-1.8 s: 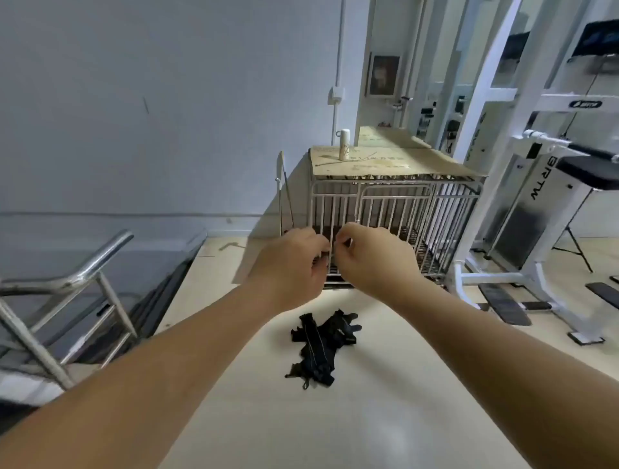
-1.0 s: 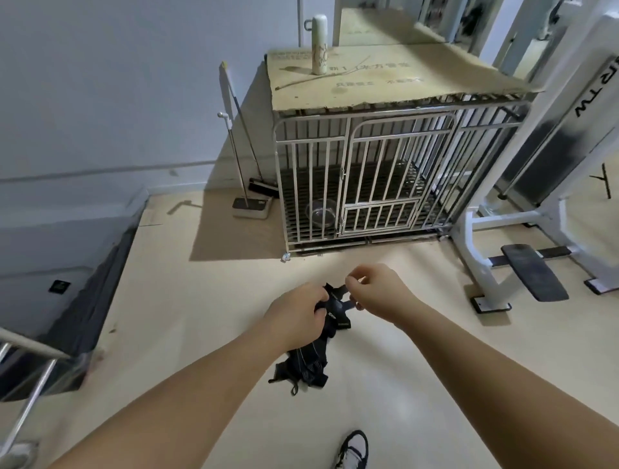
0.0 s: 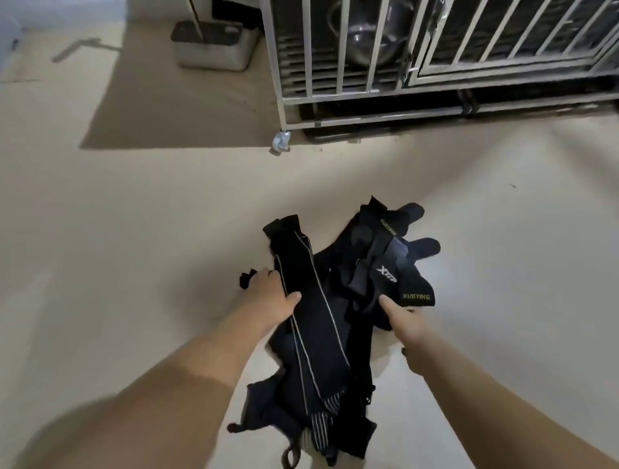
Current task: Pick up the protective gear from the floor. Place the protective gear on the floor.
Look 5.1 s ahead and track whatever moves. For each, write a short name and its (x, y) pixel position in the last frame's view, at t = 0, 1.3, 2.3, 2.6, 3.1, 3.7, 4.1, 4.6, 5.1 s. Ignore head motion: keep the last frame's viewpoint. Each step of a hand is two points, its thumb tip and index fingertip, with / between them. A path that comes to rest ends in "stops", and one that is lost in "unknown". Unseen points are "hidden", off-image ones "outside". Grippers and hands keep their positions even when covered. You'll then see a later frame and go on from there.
pile of black protective gear: (339, 324) (360, 327) hidden hidden hidden hidden hidden hidden hidden
black wrist wrap with gray stripes: (311, 324) (361, 340) hidden hidden hidden hidden hidden hidden hidden
black XTEP wrist wrap: (382, 274) (416, 275) hidden hidden hidden hidden hidden hidden hidden
left hand: (299, 292)/(278, 277) (388, 310)/(376, 301) unknown
right hand: (378, 300)/(390, 312) (385, 282)/(363, 296) unknown

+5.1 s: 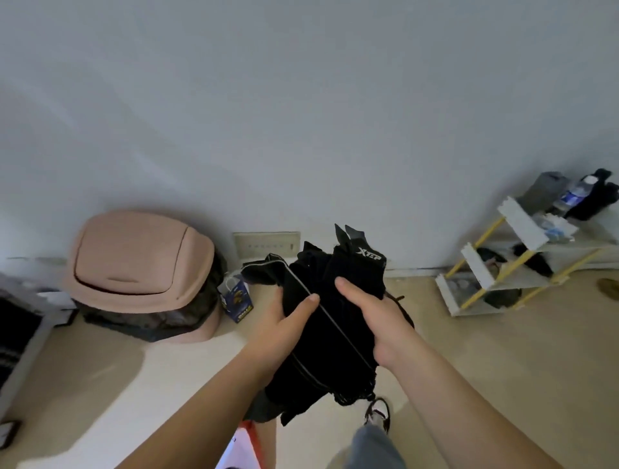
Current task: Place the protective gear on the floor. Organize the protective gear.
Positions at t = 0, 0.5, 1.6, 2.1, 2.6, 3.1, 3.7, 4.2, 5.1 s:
pile of black protective gear: (324, 334) (331, 282) (289, 372) (288, 369) (300, 381) stops
black wrist wrap with gray stripes: (324, 338) (328, 288) (281, 377) (279, 375) (286, 374) (306, 363) (310, 343) (372, 356) (373, 365)
black wrist wrap with gray stripes: hidden hidden hidden hidden hidden hidden (306, 358) (366, 359) (356, 371)
black XTEP wrist wrap: (363, 265) (343, 233) (296, 353) (294, 344) (296, 340) (296, 340) hidden hidden hidden
left hand: (318, 295)/(311, 282) (325, 268)/(314, 259) (275, 391)/(272, 383) (269, 369)/(268, 376) (276, 352)/(279, 358) (294, 349)/(299, 355) (304, 333)/(304, 333) (359, 336)/(367, 336) (356, 340)/(358, 341)
right hand: (333, 281)/(339, 283) (328, 258)/(329, 265) (293, 353)/(299, 352) (294, 358)/(291, 355) (291, 343)/(292, 348) (295, 337)/(293, 340) (306, 333)/(308, 335) (367, 328)/(369, 325) (369, 341)/(363, 341)

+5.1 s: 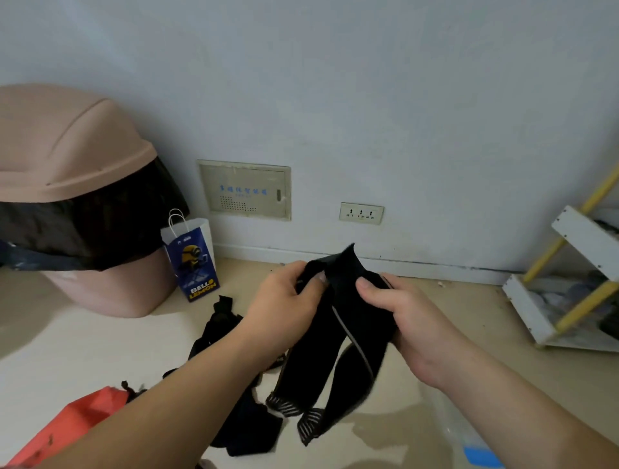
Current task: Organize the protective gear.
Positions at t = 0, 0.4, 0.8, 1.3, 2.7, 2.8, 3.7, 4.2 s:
black wrist wrap with gray stripes: (360, 348) (379, 333) (369, 301) (355, 324) (374, 333) (371, 332) (378, 335) (368, 331)
black wrist wrap with gray stripes: (311, 353) (304, 305) (322, 329) (336, 320) (334, 333) (332, 333) (342, 335) (338, 335)
left hand: (324, 274)/(331, 282) (309, 257)/(313, 268) (320, 266)/(332, 271) (338, 265)/(351, 271) (343, 268)/(353, 273) (342, 270)/(356, 266) (348, 270)/(368, 270) (350, 267)/(369, 267)
right hand: (356, 284)/(344, 285) (369, 270)/(366, 280) (373, 271)/(364, 272) (354, 294)/(355, 282) (366, 268)/(367, 278) (368, 268)/(361, 273) (367, 272)/(361, 265) (366, 275)/(361, 272)

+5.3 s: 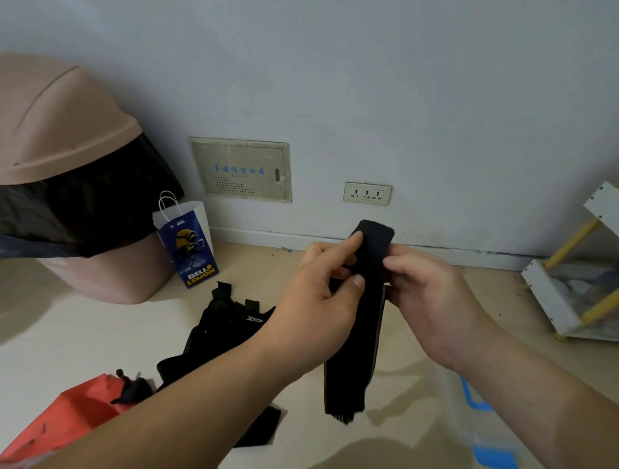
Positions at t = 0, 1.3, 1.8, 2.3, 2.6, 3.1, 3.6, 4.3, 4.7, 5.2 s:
black wrist wrap with gray stripes: (356, 334) (353, 310) (387, 310) (407, 332) (383, 345) (390, 335) (388, 346) (391, 345) (402, 340) (405, 344)
black wrist wrap with gray stripes: (348, 340) (347, 320) (381, 320) (402, 338) (379, 350) (388, 340) (386, 351) (390, 349) (403, 345) (407, 349)
left hand: (355, 277)/(363, 234) (342, 264)/(346, 262) (388, 309)/(399, 298) (404, 324)/(406, 328) (368, 368)/(373, 364) (385, 365)/(377, 365) (394, 395)/(387, 386) (379, 399)/(382, 380) (381, 391)/(384, 375) (366, 390)/(365, 374)
right hand: (380, 259)/(355, 256) (361, 264)/(341, 263) (425, 247)/(406, 248) (411, 295)/(411, 287) (403, 292)/(405, 289) (405, 293)/(417, 283) (414, 360)/(417, 350) (386, 396)/(384, 367) (404, 394)/(404, 365) (389, 383)/(390, 367)

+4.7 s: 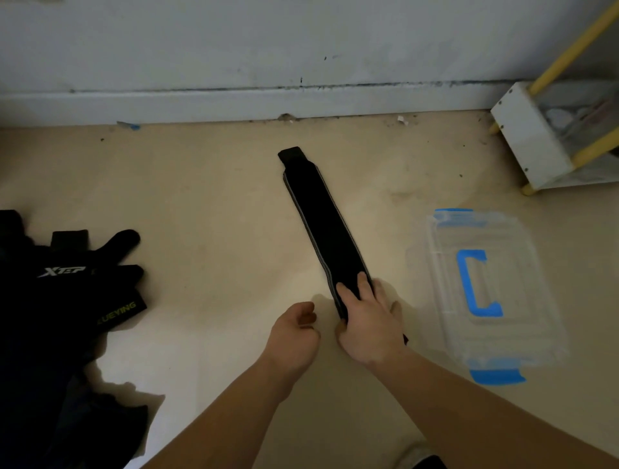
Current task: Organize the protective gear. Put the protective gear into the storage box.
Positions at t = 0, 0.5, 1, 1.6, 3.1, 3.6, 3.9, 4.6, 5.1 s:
black wrist wrap with gray stripes: (334, 247) (339, 254) (355, 309) stops
black wrist wrap with gray stripes: (336, 253) (340, 261) (357, 317) stops
black XTEP wrist wrap: (62, 274) (62, 274) (62, 274) (62, 274) (124, 296) (62, 275) (89, 276) (122, 300) (116, 318)
black XTEP wrist wrap: hidden hidden hidden hidden hidden (9, 313) (1, 317) (43, 334) (33, 339)
left hand: (307, 333)/(310, 302) (281, 340)/(281, 310) (100, 332)/(118, 294) outside outside (49, 367)/(60, 323) (17, 351)/(26, 335) (33, 351)/(17, 301) (30, 364)/(16, 342)
right hand: (341, 320)/(340, 279) (318, 315)/(320, 287) (127, 304)/(158, 294) (81, 307)/(93, 321) (111, 298)/(111, 287) (31, 271)/(14, 288) (52, 277)/(41, 287) (109, 304)/(103, 294) (81, 293)/(78, 293)

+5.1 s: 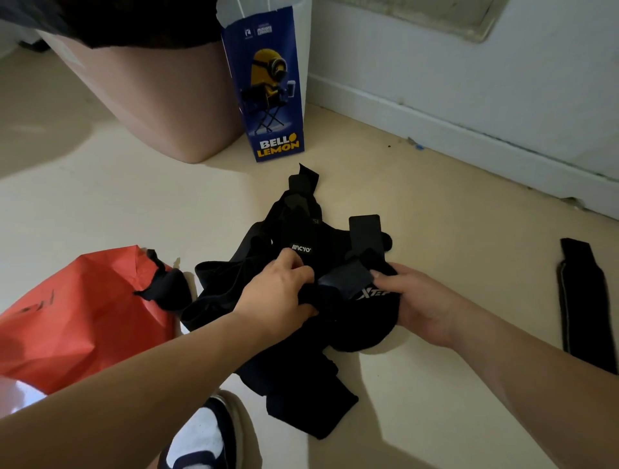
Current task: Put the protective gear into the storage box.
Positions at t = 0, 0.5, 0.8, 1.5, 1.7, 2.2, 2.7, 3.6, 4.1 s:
black XTEP wrist wrap: (368, 308) (411, 311) outside hidden hidden hidden hidden hidden hidden
black XTEP wrist wrap: (327, 292) (344, 276) hidden hidden hidden hidden hidden hidden hidden
left hand: (316, 309)/(311, 285) (350, 275)/(342, 257) unknown
right hand: (371, 278)/(359, 273) (422, 252)/(402, 246) outside unknown

